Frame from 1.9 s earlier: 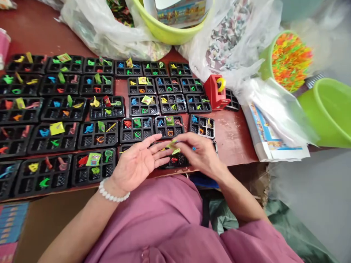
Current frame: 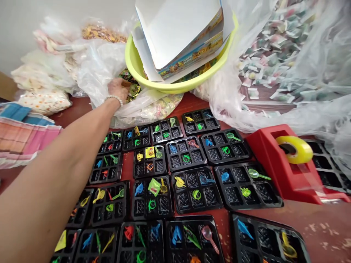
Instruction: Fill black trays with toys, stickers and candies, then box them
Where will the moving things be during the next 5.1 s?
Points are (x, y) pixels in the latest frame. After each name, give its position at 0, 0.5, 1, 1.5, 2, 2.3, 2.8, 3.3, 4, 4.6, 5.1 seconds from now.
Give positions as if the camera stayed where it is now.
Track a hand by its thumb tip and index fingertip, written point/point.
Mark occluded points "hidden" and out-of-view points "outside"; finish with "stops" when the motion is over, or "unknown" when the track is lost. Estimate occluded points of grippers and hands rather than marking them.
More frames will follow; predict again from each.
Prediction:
bunch of colorful sticker packets: hidden (137, 129) outside (208, 257) outside (203, 242) (197, 217) (187, 215) (174, 199) (159, 185) (147, 173)
green sticker packet: hidden hidden (313, 247) (273, 239) (270, 238) stops
green sticker packet: hidden hidden hidden hidden hidden (256, 196) (250, 187) (244, 179) (244, 179) (244, 179) hidden
green sticker packet: hidden hidden hidden hidden hidden hidden hidden (206, 213) (214, 170) (219, 142) (219, 142)
green sticker packet: hidden hidden hidden hidden hidden hidden hidden hidden hidden (201, 114) (190, 126)
left hand: (132, 88)/(132, 85) (151, 130)/(146, 122) outside/(246, 253) outside/(215, 230) outside/(241, 248) outside/(212, 218) (213, 231)/(202, 202) (204, 215)/(197, 202) (195, 196)/(180, 184) (171, 175)/(165, 172) (165, 168)/(155, 162)

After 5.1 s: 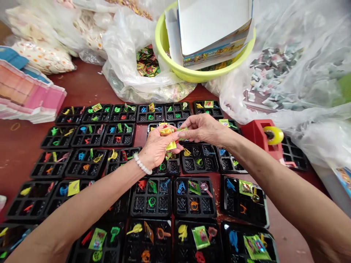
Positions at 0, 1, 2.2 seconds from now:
bunch of colorful sticker packets: (169, 136) (171, 146) (178, 163)
left hand: (186, 132)/(176, 129) (180, 145)/(182, 140) (189, 161)/(190, 159)
right hand: (173, 136)/(180, 135) (169, 132)/(169, 137) (172, 148)/(175, 150)

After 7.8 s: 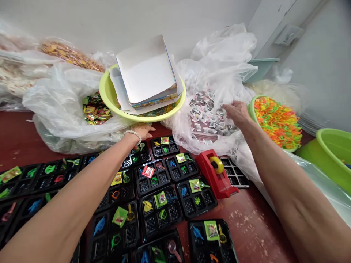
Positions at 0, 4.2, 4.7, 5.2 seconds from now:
handful of white wrapped candies: hidden hidden (219, 109) (167, 180)
left hand: (152, 137)/(155, 132) (154, 135)/(158, 130) (151, 133)/(155, 127) (156, 148)/(172, 146)

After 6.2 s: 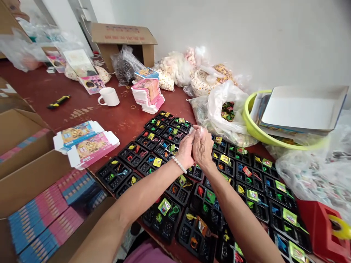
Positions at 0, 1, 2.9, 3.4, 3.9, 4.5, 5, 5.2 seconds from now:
handful of white wrapped candies: (197, 133) (185, 139) (172, 134) (136, 143) (121, 152) (122, 158) (121, 161) (125, 160)
white wrapped candy: hidden hidden hidden (162, 114) (170, 115) (170, 121) stops
right hand: (199, 130)/(192, 128) (199, 122)/(192, 124) (175, 127)/(179, 136) (163, 112)/(165, 113) (172, 114)/(174, 113) (179, 111)/(180, 111) (177, 115)/(177, 116) (179, 116)/(178, 117)

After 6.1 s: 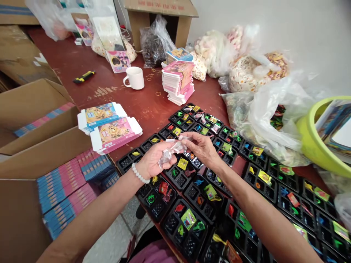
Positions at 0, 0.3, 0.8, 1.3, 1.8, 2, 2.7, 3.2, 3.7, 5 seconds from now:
handful of white wrapped candies: (171, 152) (171, 148) (168, 144) (150, 152) (153, 152) (153, 153) (154, 165) (148, 171) (152, 172) (120, 172)
white wrapped candy: hidden hidden (186, 133) (177, 113) stops
white wrapped candy: hidden hidden hidden hidden hidden hidden (164, 152) (164, 130) stops
left hand: (177, 143)/(180, 143) (177, 138)/(178, 139) (175, 137)/(176, 131) (155, 145)/(159, 137) (158, 142)/(161, 138) (158, 143)/(160, 139) (161, 151)/(163, 148) (159, 160)/(163, 154) (163, 159)/(167, 156) (127, 156)/(130, 151)
right hand: (180, 140)/(177, 137) (180, 137)/(175, 136) (178, 132)/(180, 131) (177, 113)/(177, 112) (186, 127)/(181, 128) (184, 127)/(176, 126) (167, 147)/(164, 150) (168, 127)/(166, 127) (179, 135)/(179, 137) (153, 140)/(148, 141)

